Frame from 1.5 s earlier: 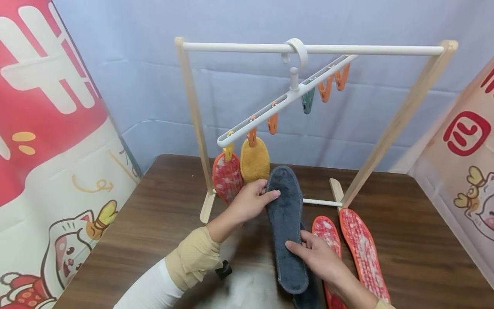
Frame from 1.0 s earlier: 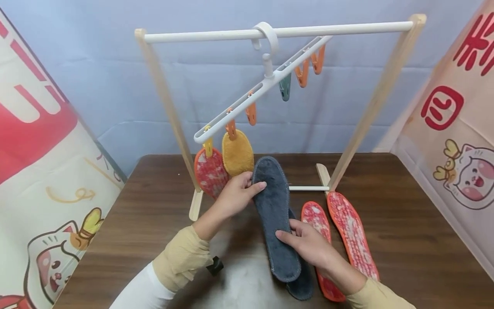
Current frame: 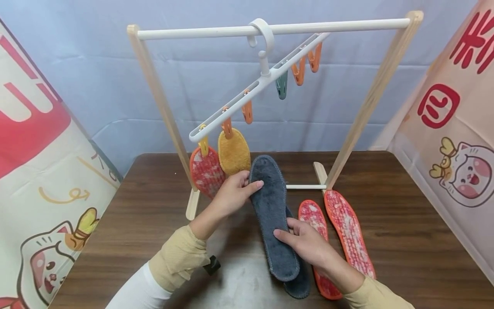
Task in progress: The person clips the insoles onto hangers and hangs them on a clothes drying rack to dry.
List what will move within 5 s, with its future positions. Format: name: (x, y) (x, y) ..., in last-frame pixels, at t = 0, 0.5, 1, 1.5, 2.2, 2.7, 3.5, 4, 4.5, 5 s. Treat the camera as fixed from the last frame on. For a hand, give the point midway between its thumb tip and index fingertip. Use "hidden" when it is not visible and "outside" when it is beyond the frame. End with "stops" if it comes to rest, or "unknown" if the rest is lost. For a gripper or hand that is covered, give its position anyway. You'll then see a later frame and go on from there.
dark gray fleece insole: (273, 216) (274, 215) (274, 215) (274, 213) (275, 209) (275, 207) (276, 204) (277, 197) (275, 193) (275, 188)
left hand: (267, 182) (268, 180) (267, 179) (268, 177) (266, 174) (266, 170) (263, 165) (262, 158) (260, 154) (258, 149)
right hand: (278, 227) (279, 224) (279, 225) (280, 223) (281, 217) (282, 214) (283, 211) (284, 206) (284, 202) (283, 198)

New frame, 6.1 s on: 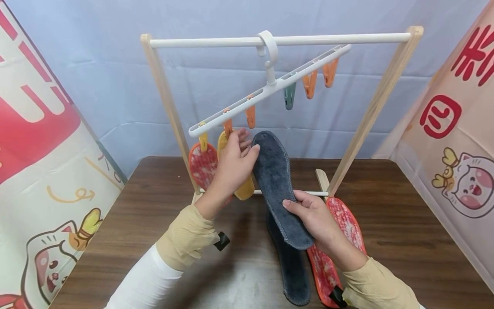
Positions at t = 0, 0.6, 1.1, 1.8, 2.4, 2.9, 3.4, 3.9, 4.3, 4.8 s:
left hand: (257, 135) (255, 118) (257, 110) (260, 117) (261, 115) (261, 115) (262, 110) (260, 112) stops

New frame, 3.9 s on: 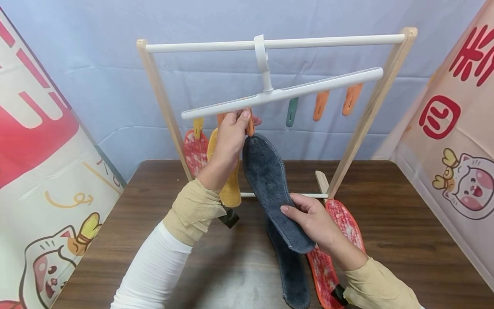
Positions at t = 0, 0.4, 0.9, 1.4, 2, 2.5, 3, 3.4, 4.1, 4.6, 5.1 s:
dark gray fleece insole: (274, 192) (273, 189) (271, 187) (269, 185) (265, 180) (263, 172) (258, 166) (254, 163) (251, 161) (254, 159) (254, 159)
left hand: (256, 115) (255, 116) (255, 118) (255, 117) (255, 118) (254, 116) (253, 118) (251, 113) (247, 119) (250, 126) (249, 131)

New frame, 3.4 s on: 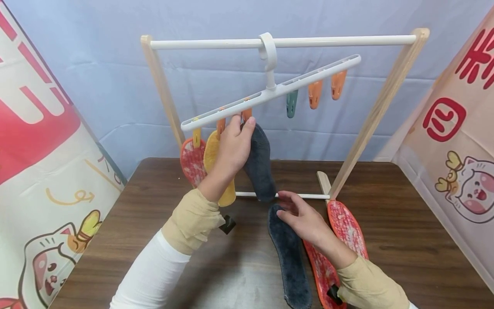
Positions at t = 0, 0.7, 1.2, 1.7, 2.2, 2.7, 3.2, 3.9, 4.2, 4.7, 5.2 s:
left hand: (256, 113) (252, 118) (255, 126) (254, 131) (259, 150) (264, 170) (269, 189) (272, 203) (273, 209) (274, 215) (274, 214)
right hand: (283, 201) (282, 204) (283, 206) (284, 208) (287, 211) (291, 219) (295, 227) (297, 240) (298, 244) (300, 251) (302, 256)

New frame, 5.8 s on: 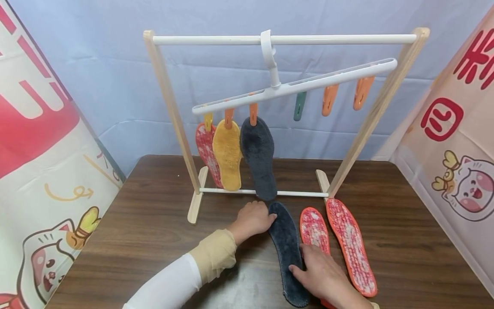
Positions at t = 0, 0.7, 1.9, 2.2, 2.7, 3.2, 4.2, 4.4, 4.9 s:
dark gray fleece insole: (289, 253) (288, 254) (287, 254) (287, 254) (289, 251) (290, 249) (290, 242) (289, 241) (289, 238)
left hand: (274, 211) (276, 216) (277, 220) (278, 220) (281, 217) (283, 214) (283, 206) (282, 205) (283, 200)
right hand: (299, 257) (298, 258) (298, 256) (301, 266) (301, 264) (295, 260) (295, 253) (294, 251) (294, 246)

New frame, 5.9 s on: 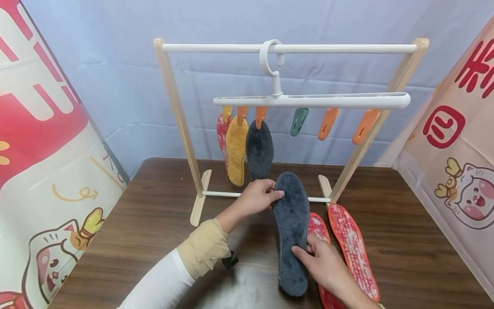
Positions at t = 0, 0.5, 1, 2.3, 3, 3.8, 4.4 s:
dark gray fleece insole: (293, 233) (293, 229) (294, 226) (296, 216) (297, 211) (298, 206) (299, 206)
left hand: (287, 195) (287, 192) (289, 188) (290, 176) (291, 170) (293, 162) (297, 136)
right hand: (297, 242) (298, 240) (298, 236) (300, 225) (302, 221) stops

